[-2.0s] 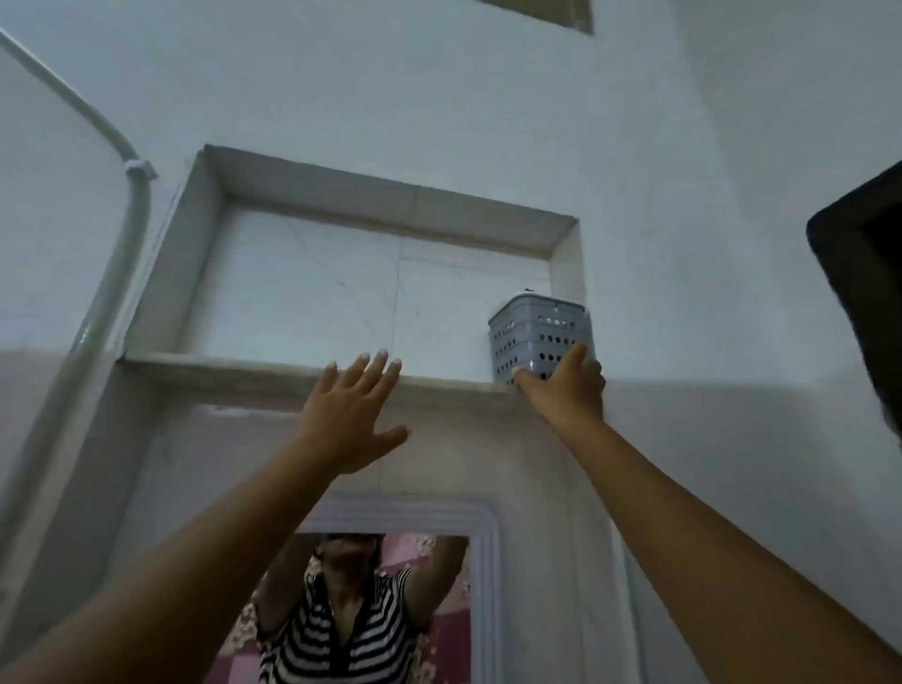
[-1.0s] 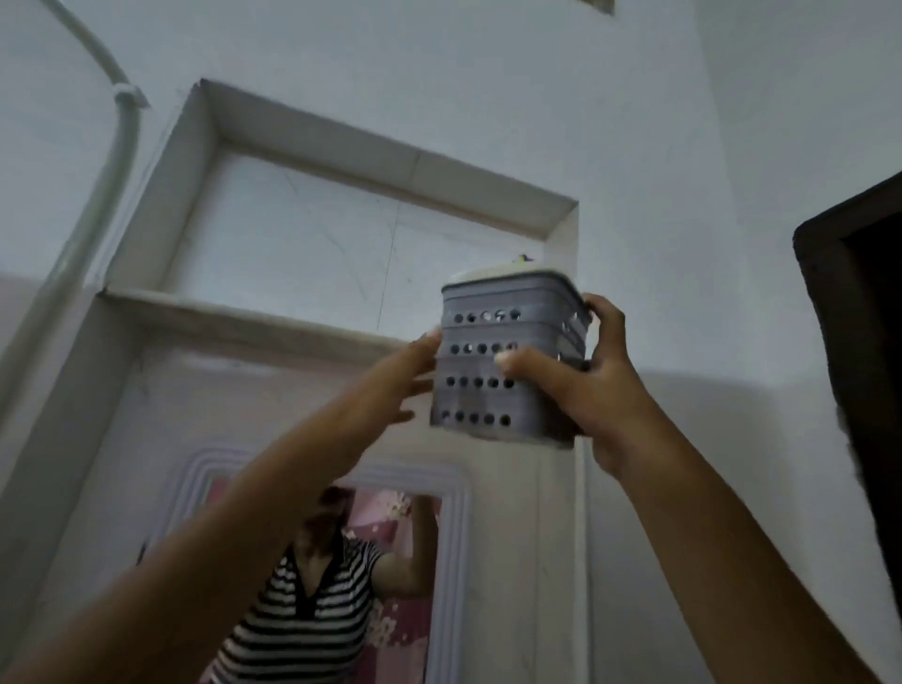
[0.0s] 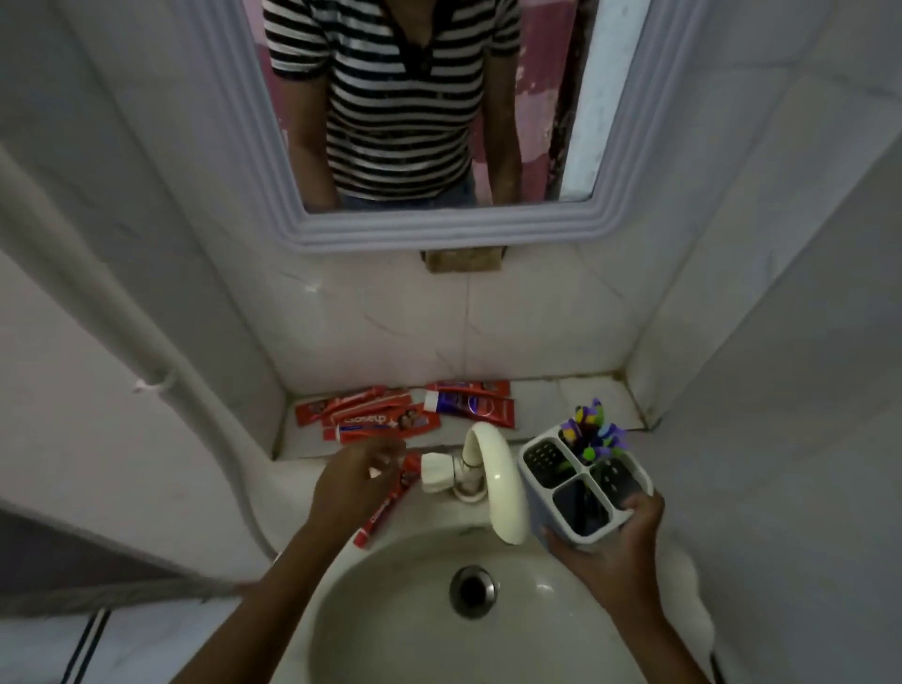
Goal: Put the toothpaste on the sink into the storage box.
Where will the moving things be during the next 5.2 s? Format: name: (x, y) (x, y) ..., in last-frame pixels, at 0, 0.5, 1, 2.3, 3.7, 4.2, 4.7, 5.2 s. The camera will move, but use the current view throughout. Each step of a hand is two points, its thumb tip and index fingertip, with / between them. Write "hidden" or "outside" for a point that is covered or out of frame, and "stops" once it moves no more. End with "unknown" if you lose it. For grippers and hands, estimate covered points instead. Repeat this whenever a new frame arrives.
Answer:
gray perforated storage box: (581, 487) (571, 482) stops
red and blue toothpaste tube: (472, 406) (489, 405) (491, 345) (542, 457) stops
red Closeup toothpaste tube: (382, 424) (382, 424) (382, 424) (398, 415) (640, 431) (608, 476) stops
slim red toothpaste tube: (469, 386) (469, 386) (469, 386) (469, 386) (469, 386) (469, 386) (479, 386) (487, 373)
left hand: (398, 461)/(404, 444) (472, 414)/(483, 389) (509, 361)/(502, 353) (405, 426)/(402, 407) (641, 389)/(600, 376) (519, 367)/(514, 359) (461, 404)/(473, 380) (486, 400)/(486, 378)
right hand: (532, 557)/(596, 498) (527, 527)/(624, 460) (531, 527)/(622, 452) (524, 531)/(622, 454) (524, 520)/(631, 448) (534, 514)/(608, 452) (520, 539)/(596, 446) (521, 516)/(626, 445)

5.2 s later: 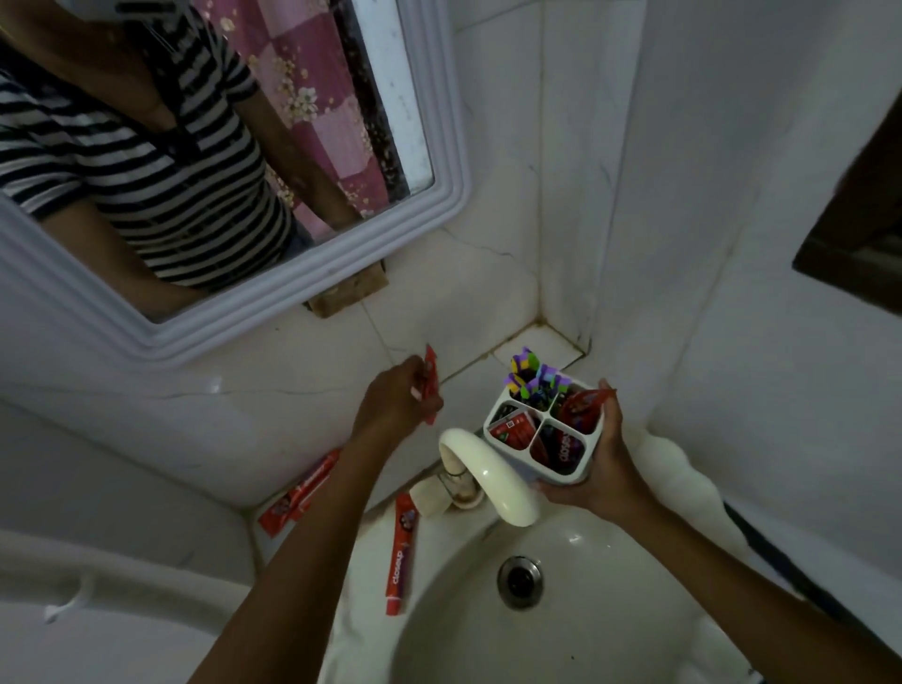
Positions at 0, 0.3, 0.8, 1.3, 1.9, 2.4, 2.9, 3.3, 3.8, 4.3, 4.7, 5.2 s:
gray perforated storage box: (544, 434) (544, 432) (546, 433) (576, 433) (542, 435) stops
red and blue toothpaste tube: (513, 427) (514, 430) (514, 429) (545, 427) (514, 429) stops
red Closeup toothpaste tube: (579, 412) (581, 412) (578, 412) (613, 416) (571, 414) (589, 406) stops
slim red toothpaste tube: (428, 382) (478, 378) hidden hidden hidden hidden hidden hidden hidden hidden hidden hidden
slim red toothpaste tube: (316, 487) (316, 487) (355, 463) (380, 448) (602, 386) (580, 411) (573, 415) (580, 416) (589, 419) (574, 422) (574, 425) (575, 416)
slim red toothpaste tube: (292, 498) (292, 498) (292, 498) (292, 498) (292, 498) (292, 498) (325, 490) (481, 385) hidden hidden hidden hidden
red Colgate toothpaste tube: (400, 553) (400, 553) (400, 553) (400, 553) (400, 553) (400, 553) (400, 553) (400, 553) (400, 553) (402, 556) (387, 547) (510, 378)
left hand: (441, 407)/(431, 387) (490, 399)/(486, 377) (378, 429)/(375, 416) (396, 442)/(389, 432) (567, 358)/(560, 348) (439, 357)/(441, 344) (330, 484)/(326, 479) (475, 373)/(467, 348) (522, 393)/(525, 374) (413, 539)/(389, 525) (406, 540)/(385, 516) (521, 384)/(512, 358)
right hand: (525, 493)/(577, 380) (524, 495)/(582, 378) (535, 500)/(575, 384) (559, 505)/(606, 394) (538, 495)/(544, 404) (525, 490)/(565, 385) (541, 490)/(570, 389) (533, 489)/(559, 391) (518, 481)/(567, 385) (533, 494)/(562, 391) (525, 495)/(564, 385) (533, 491)/(567, 385)

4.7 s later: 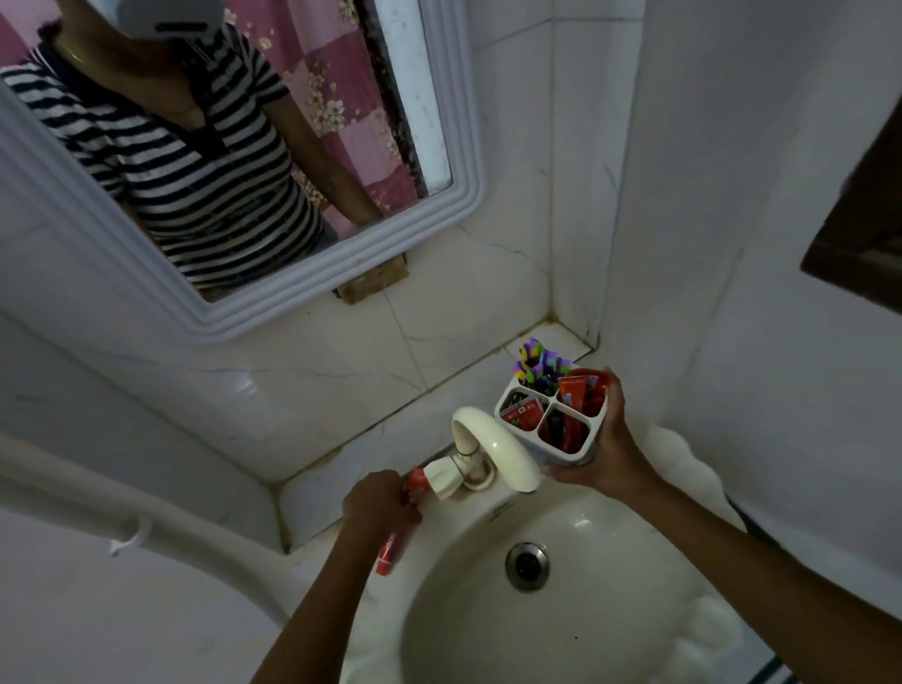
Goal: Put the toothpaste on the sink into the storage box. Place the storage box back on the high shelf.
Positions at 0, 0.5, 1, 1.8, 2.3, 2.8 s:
red and blue toothpaste tube: (523, 412) (520, 415) (529, 389) hidden hidden hidden
red Closeup toothpaste tube: (593, 391) (594, 390) (608, 364) hidden hidden hidden
slim red toothpaste tube: (571, 394) (571, 394) (585, 369) hidden hidden hidden
red Colgate toothpaste tube: (402, 519) (517, 350) (577, 386) hidden hidden hidden
left hand: (419, 515)/(400, 494) (526, 363)/(518, 338) (527, 373)/(513, 363) unknown
right hand: (530, 470)/(569, 371) (539, 472)/(573, 373) (542, 457)/(590, 355) unknown

